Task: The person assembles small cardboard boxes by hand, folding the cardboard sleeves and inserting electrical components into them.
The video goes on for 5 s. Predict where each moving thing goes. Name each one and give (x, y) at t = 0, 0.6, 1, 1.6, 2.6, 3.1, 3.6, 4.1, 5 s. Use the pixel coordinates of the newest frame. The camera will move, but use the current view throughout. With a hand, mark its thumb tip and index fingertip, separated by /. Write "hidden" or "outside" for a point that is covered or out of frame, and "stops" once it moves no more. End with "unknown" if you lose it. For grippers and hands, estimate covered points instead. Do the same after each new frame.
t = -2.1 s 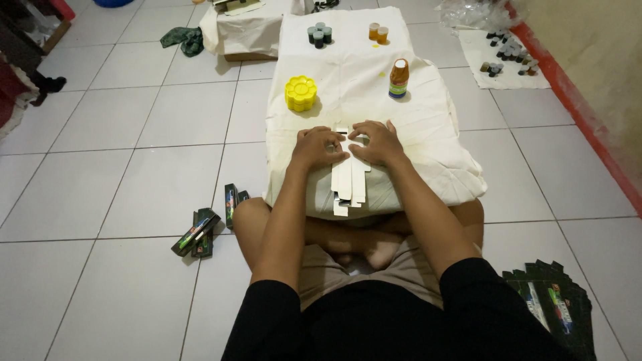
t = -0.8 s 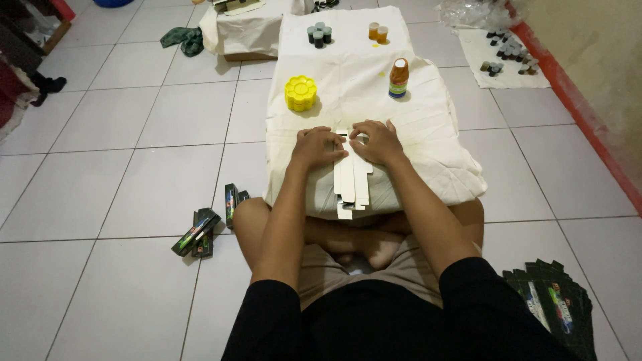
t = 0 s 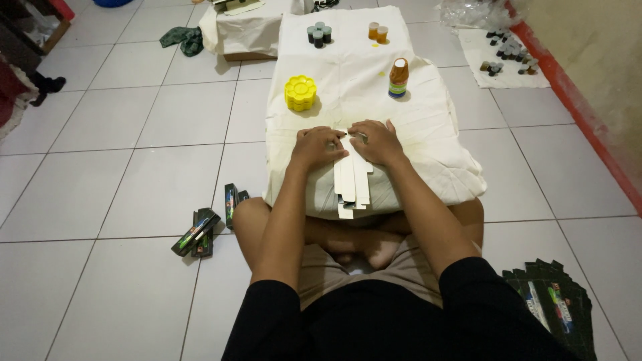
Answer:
black and white cardboard box blank: (350, 173) (350, 174) (350, 174) (349, 174) (345, 172) (334, 160) (332, 151) (325, 152) (326, 152)
left hand: (344, 153)/(342, 152) (345, 153)/(342, 151) (344, 153)/(342, 151) (345, 153)/(341, 141) (345, 150)/(345, 142) (337, 142)/(333, 131) (326, 155)/(337, 144) (349, 144)/(345, 145) (351, 143)/(344, 142)
right hand: (354, 141)/(350, 132) (353, 141)/(350, 134) (353, 141)/(350, 135) (354, 146)/(351, 144) (348, 150)/(352, 148) (357, 140)/(364, 144) (353, 140)/(367, 152) (352, 147)/(359, 151) (355, 149)/(356, 146)

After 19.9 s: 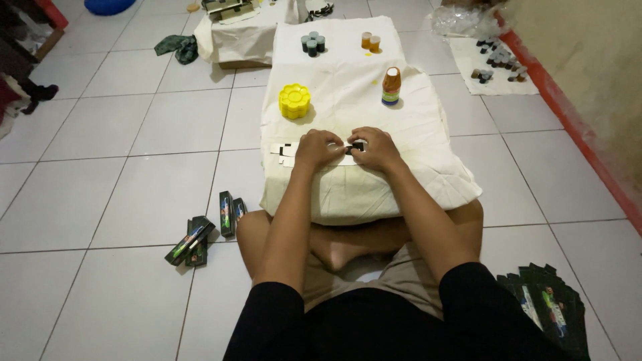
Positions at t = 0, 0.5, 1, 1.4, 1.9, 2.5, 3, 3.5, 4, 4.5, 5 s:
black and white cardboard box blank: (322, 153) (322, 154) (321, 154) (321, 152) (321, 152) (321, 152) (322, 151) (327, 150) (343, 141) (347, 137) (349, 134)
left hand: (345, 149)/(339, 146) (344, 150)/(339, 147) (345, 149)/(339, 147) (345, 149)/(340, 147) (345, 149)/(340, 146) (344, 149)/(341, 145) (345, 148)/(340, 145) (340, 141)/(338, 138) (341, 139)/(336, 129) (337, 149)/(338, 143) (336, 146)/(334, 137)
right hand: (353, 153)/(350, 143) (350, 150)/(349, 144) (351, 150)/(348, 143) (351, 149)/(348, 143) (352, 153)/(349, 144) (352, 151)/(350, 145) (351, 150)/(351, 145) (349, 145)/(352, 140) (365, 131)/(367, 124) (366, 146)/(363, 143) (365, 143)/(364, 147)

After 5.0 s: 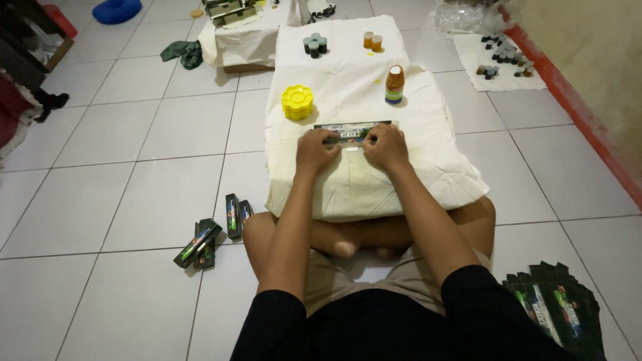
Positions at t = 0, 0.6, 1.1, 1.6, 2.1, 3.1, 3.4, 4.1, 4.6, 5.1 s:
black and white cardboard box blank: (352, 134) (354, 132) (348, 144) (344, 146) (344, 146) (343, 151) (342, 154) (344, 158) (343, 162) (344, 166)
left hand: (339, 147)/(337, 138) (343, 144)/(336, 143) (353, 161)/(341, 161) (349, 146)/(349, 140) (355, 159)/(346, 147) (361, 168)/(347, 138) stops
right hand: (368, 142)/(367, 146) (369, 138)/(366, 135) (354, 152)/(354, 143) (348, 151)/(350, 142) (346, 168)/(349, 136) (345, 162)/(351, 138) (343, 156)/(353, 138) (348, 154)/(356, 139) (350, 152)/(356, 137) (350, 150)/(356, 143)

